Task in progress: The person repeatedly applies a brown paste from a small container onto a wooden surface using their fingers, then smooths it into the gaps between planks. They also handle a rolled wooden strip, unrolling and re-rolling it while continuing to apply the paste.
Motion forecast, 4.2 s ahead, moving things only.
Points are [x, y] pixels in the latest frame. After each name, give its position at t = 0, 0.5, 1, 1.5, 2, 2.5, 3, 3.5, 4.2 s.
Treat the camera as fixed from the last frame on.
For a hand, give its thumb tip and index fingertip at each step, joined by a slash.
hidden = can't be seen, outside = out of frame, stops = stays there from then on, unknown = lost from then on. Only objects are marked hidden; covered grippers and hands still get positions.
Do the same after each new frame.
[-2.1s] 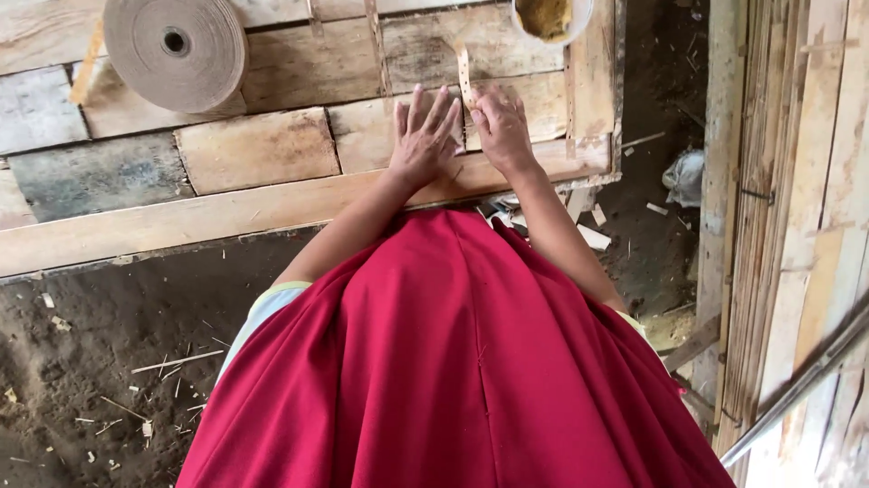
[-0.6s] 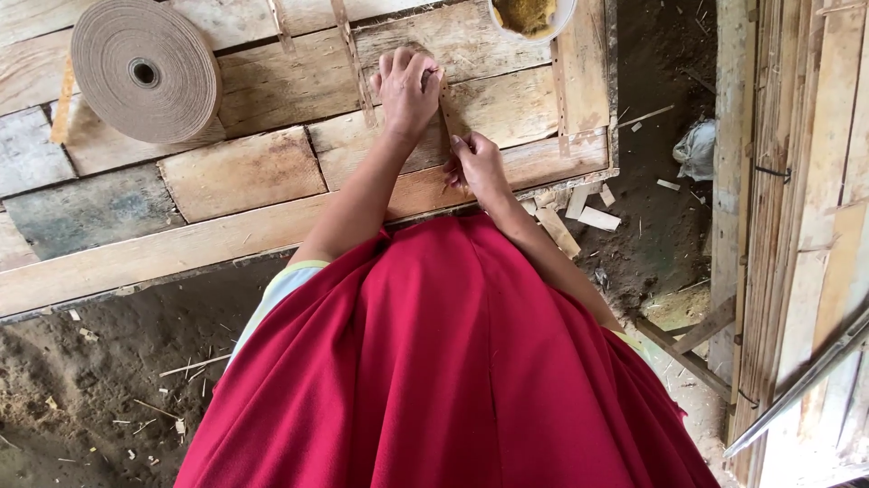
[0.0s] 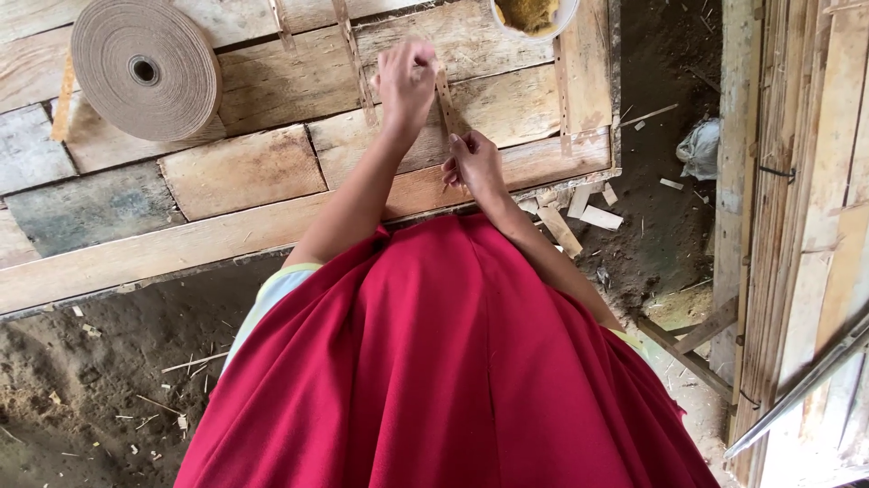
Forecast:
short strip of perforated brown tape: [447, 111] [452, 134] [451, 150] [453, 153] [449, 130] [452, 129] [455, 145] stops
left hand: [427, 69]/[435, 56] [452, 107]/[450, 73] [453, 114]/[451, 76] [460, 140]/[450, 79] [458, 138]/[433, 66] [457, 139]/[430, 68] [453, 148]/[455, 79] [466, 136]/[459, 79] [461, 121]/[443, 69]
right hand: [451, 137]/[452, 150] [454, 144]/[453, 157] [455, 165]/[456, 176] [448, 183]/[466, 197] [442, 102]/[473, 71] [430, 48]/[481, 49] [441, 110]/[475, 75] [442, 153]/[476, 90] [487, 142]/[487, 136]

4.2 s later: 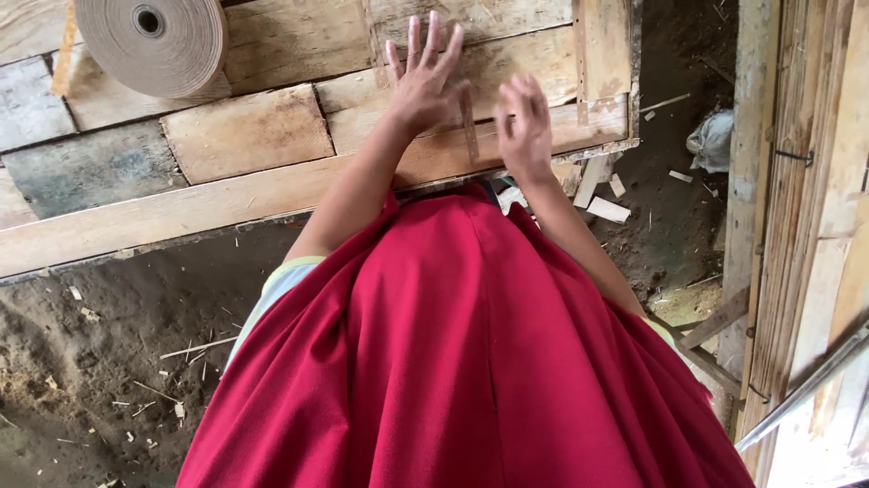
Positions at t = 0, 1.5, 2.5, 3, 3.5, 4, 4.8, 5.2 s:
left hand: [473, 81]/[456, 23] [417, 105]/[409, 58] [425, 99]/[409, 58] [425, 115]/[410, 59] [415, 107]/[408, 56] [423, 103]/[407, 53] [427, 107]/[418, 56] [415, 105]/[397, 61]
right hand: [501, 97]/[502, 89] [426, 39]/[424, 10] outside outside [425, 18]/outside [475, 6]/outside [445, 81]/[449, 46] [443, 50]/[439, 15]

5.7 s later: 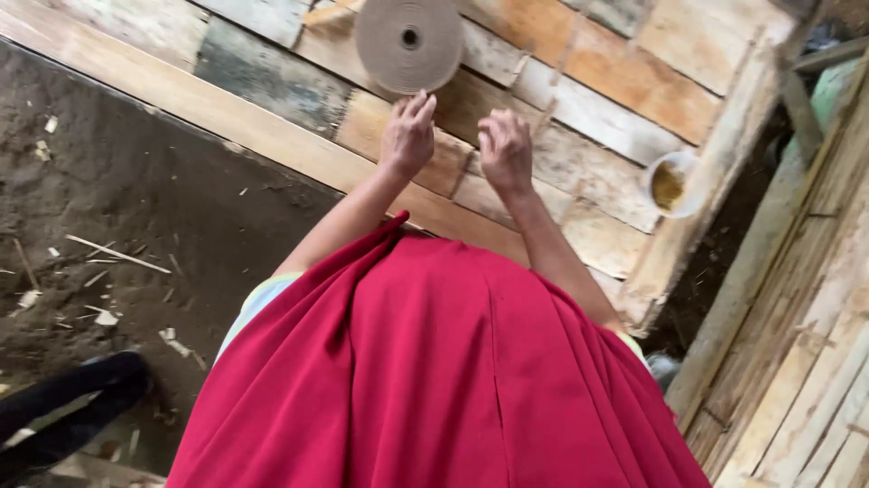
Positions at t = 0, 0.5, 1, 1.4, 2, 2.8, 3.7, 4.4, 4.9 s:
large roll of brown paper tape: [409, 38] [416, 28] [415, 39] [408, 6] [445, 104] [436, 147] [433, 164] [431, 168] [440, 158]
long strip of perforated brown tape: hidden hidden hidden hidden hidden hidden [545, 165] [603, 257] [598, 268]
left hand: [431, 123]/[435, 97] [415, 90]/[403, 30] [404, 93]/[426, 67] [411, 46]/outside [381, 62]/[424, 93] [386, 119]/[425, 147] [389, 133]/[437, 147] [394, 135]/[430, 142] [397, 118]/[434, 144]
right hand: [479, 133]/[480, 125] [355, 15]/outside outside outside [483, 105]/[501, 67] [594, 221]/[598, 227] [559, 178]/[561, 184] [547, 171]/[556, 148] [544, 110]/[535, 101]

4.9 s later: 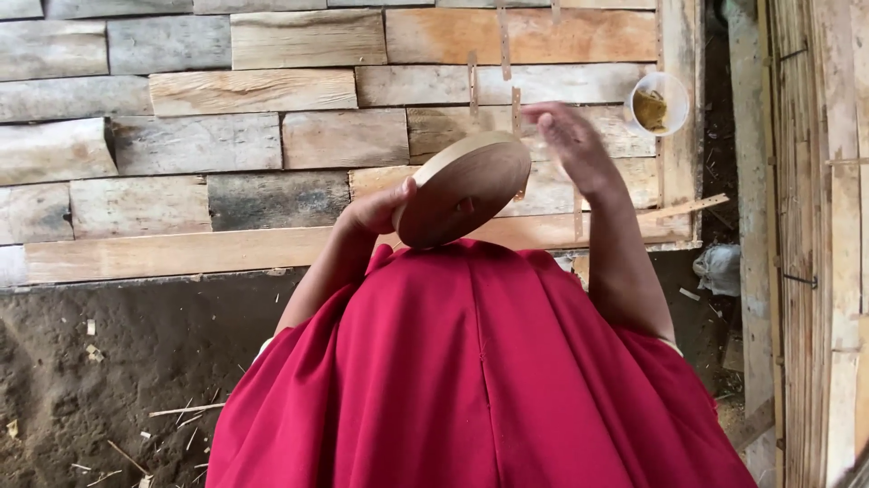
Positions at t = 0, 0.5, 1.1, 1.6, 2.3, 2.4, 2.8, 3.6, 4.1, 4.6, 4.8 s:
large roll of brown paper tape: [463, 191] [452, 191] [465, 203] [454, 201] [447, 208] [442, 210] [464, 212] [412, 200] [368, 173] [255, 148] [231, 99]
long strip of perforated brown tape: [652, 213] [571, 175] [620, 175] [577, 190] [564, 175] [563, 173] [570, 138] [546, 142] [502, 148] [491, 145] [485, 132]
left hand: [417, 180]/[454, 183] [410, 181]/[447, 191] [446, 184]/[479, 185] [470, 201]/[487, 187] [461, 226]/[481, 175] [460, 220]/[483, 179] [481, 236]/[491, 198] [446, 227]/[440, 184] [405, 215]/[381, 152] [320, 194]/[274, 133] [309, 163]/[248, 90]
right hand: [538, 112]/[521, 106] [546, 148]/[548, 151] [522, 144]/[510, 166] [526, 169]/[513, 163] [557, 158]/[556, 160] [580, 156]/[580, 143] [501, 175]/[477, 173] [446, 219]/[449, 223] [432, 114]/[429, 140] [301, 139]/[321, 122] [280, 88]/[304, 79]

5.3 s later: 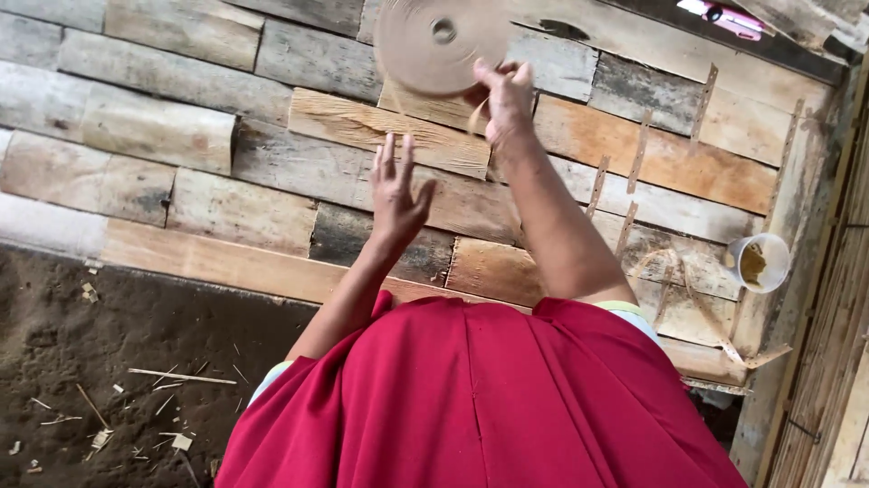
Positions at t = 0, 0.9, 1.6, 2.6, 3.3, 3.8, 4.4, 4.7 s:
large roll of brown paper tape: [443, 31] [131, 188] [164, 211] [258, 249] stops
long strip of perforated brown tape: [652, 255] [653, 250] [677, 267] [768, 301] [738, 299] [726, 300] [845, 338] [851, 295]
left hand: [436, 179]/[409, 133] [169, 209]/[169, 202] [191, 224]/[216, 212] [720, 315]/[706, 328] [780, 280]/[779, 295] [836, 277]/[825, 294] outside [840, 295]/[828, 309]
right hand: [478, 62]/[499, 68] [472, 144]/[478, 136] [487, 205]/[487, 173] [849, 300]/outside [812, 313]/[805, 267] [738, 288]/[751, 257] outside/[855, 279] outside

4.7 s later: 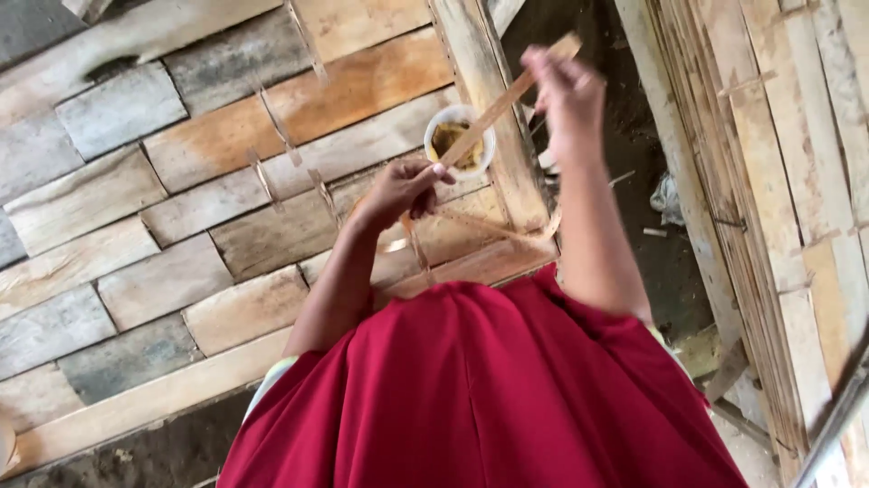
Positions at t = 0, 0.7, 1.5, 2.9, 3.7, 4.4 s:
long strip of perforated brown tape: [441, 165] [435, 156] [470, 136] [465, 125] [473, 129] [494, 147]
left hand: [441, 167]/[452, 186] [437, 158]/[444, 171] [434, 165]/[445, 164] [460, 133]/[470, 163] [442, 149]/[444, 163] [472, 180]/[491, 177]
right hand: [535, 57]/[527, 55] [471, 181]/[439, 145] [607, 43]/[605, 79] [497, 91]/[474, 92] [471, 171]/[441, 137] [548, 122]/[495, 146]

